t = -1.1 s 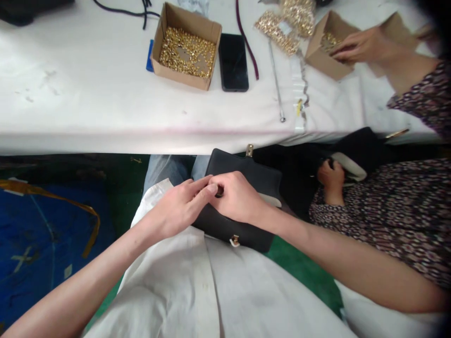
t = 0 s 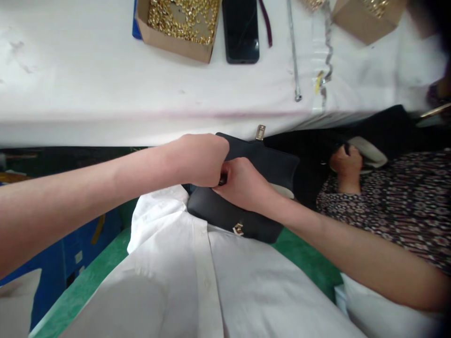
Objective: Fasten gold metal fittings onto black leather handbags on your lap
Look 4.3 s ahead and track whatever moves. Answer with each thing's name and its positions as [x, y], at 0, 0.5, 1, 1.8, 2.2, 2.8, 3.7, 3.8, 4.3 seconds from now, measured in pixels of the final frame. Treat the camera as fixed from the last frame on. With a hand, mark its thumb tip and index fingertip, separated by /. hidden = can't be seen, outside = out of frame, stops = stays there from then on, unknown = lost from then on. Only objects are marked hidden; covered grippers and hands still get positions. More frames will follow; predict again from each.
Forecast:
left hand: [209, 177]/[209, 174] [200, 178]/[202, 179] [202, 178]/[205, 178] [200, 180]/[198, 181] [198, 181]/[198, 181] [196, 179]/[198, 185] [192, 174]/[203, 177] [192, 173]/[203, 167] [193, 174]/[204, 160]
right hand: [213, 182]/[216, 189] [209, 182]/[214, 186] [213, 190]/[210, 188] [220, 180]/[227, 189] [218, 180]/[222, 186] [211, 179]/[214, 180] [205, 179]/[209, 184] [206, 179]/[205, 182] [204, 181]/[202, 182]

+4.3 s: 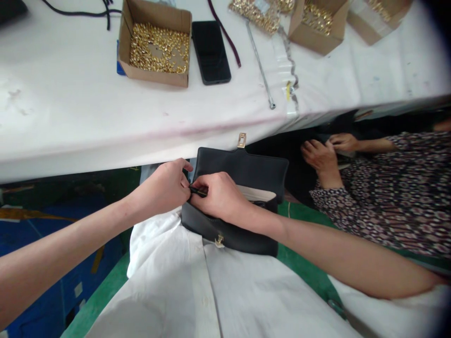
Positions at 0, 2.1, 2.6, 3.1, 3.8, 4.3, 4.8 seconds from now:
black leather handbag with gold clasp: [236, 201] hidden hidden [231, 205] [228, 201] stops

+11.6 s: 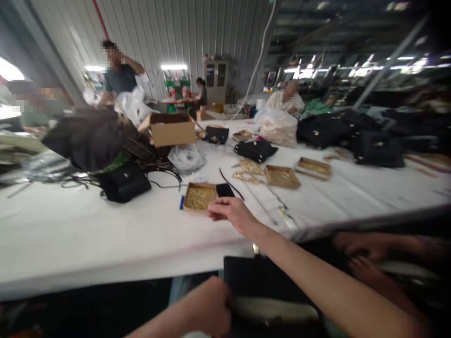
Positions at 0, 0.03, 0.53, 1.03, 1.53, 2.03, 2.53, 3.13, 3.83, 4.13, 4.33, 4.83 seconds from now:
black leather handbag with gold clasp: [272, 312] [272, 312] [263, 327] [258, 326] [258, 328] [258, 331] [252, 331] [247, 331] [248, 330] [250, 329] [251, 327] [255, 326]
right hand: [210, 207]/[210, 209] [212, 209]/[212, 210] [229, 284]/[228, 280] [234, 314]/[231, 320] [235, 311]/[232, 317] [231, 316]/[230, 320] [233, 317]/[229, 322] [229, 315]/[226, 320] [229, 317]/[228, 321] [230, 318]/[229, 322] [229, 316]/[228, 320] [232, 316]/[230, 312]

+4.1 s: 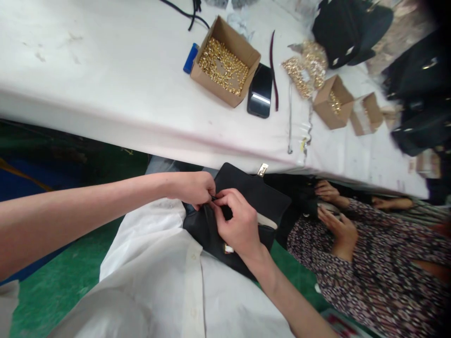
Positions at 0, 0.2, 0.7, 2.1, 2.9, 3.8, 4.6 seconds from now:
black leather handbag with gold clasp: [237, 218] [239, 217] [234, 216] [231, 216] [199, 207] [216, 203] [208, 202]
left hand: [205, 202]/[210, 207] [208, 202]/[211, 206] [210, 197]/[210, 205] [219, 267]/[222, 207] unknown
right hand: [218, 204]/[217, 207] [218, 203]/[217, 206] [219, 203]/[222, 202] [255, 226]/[255, 228] [258, 236]/[263, 239] [216, 216]/[222, 220] [220, 222]/[233, 226]

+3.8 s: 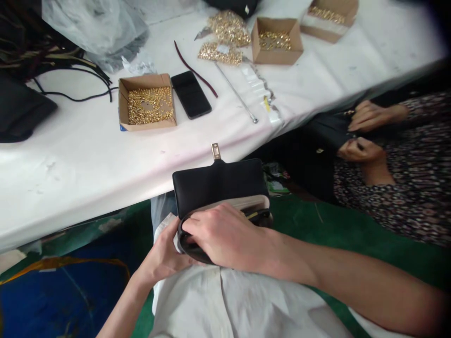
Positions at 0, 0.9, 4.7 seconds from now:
black leather handbag with gold clasp: [23, 111] hidden outside
left hand: [196, 254]/[190, 219] [190, 244]/[192, 221] [24, 212]/[80, 211]
right hand: [189, 238]/[195, 239] [189, 244]/[202, 242] outside

